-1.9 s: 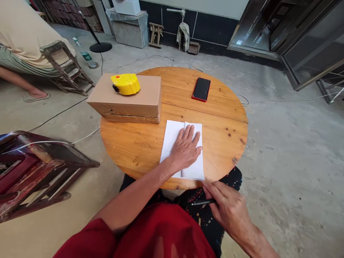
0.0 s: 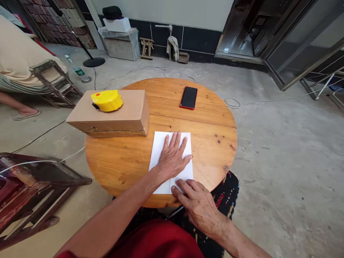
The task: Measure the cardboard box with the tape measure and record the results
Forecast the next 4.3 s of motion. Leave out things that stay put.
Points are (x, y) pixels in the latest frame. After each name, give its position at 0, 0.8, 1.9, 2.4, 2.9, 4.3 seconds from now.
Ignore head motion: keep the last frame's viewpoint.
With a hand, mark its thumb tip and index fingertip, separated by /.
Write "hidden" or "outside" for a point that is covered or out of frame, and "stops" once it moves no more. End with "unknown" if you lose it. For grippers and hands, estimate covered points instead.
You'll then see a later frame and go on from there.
black pen: (176, 211) (176, 212) (178, 208) (173, 150) (173, 151) (176, 181)
left hand: (191, 156)/(186, 138) (190, 147)/(186, 131) (177, 178)/(176, 158) (176, 181)/(176, 162) (173, 216)/(174, 188) (157, 165)/(154, 154)
right hand: (185, 200)/(173, 189) (185, 199)/(173, 189) (189, 199)/(174, 192) (179, 146)/(168, 143) (179, 147)/(168, 143) (166, 186)/(161, 183)

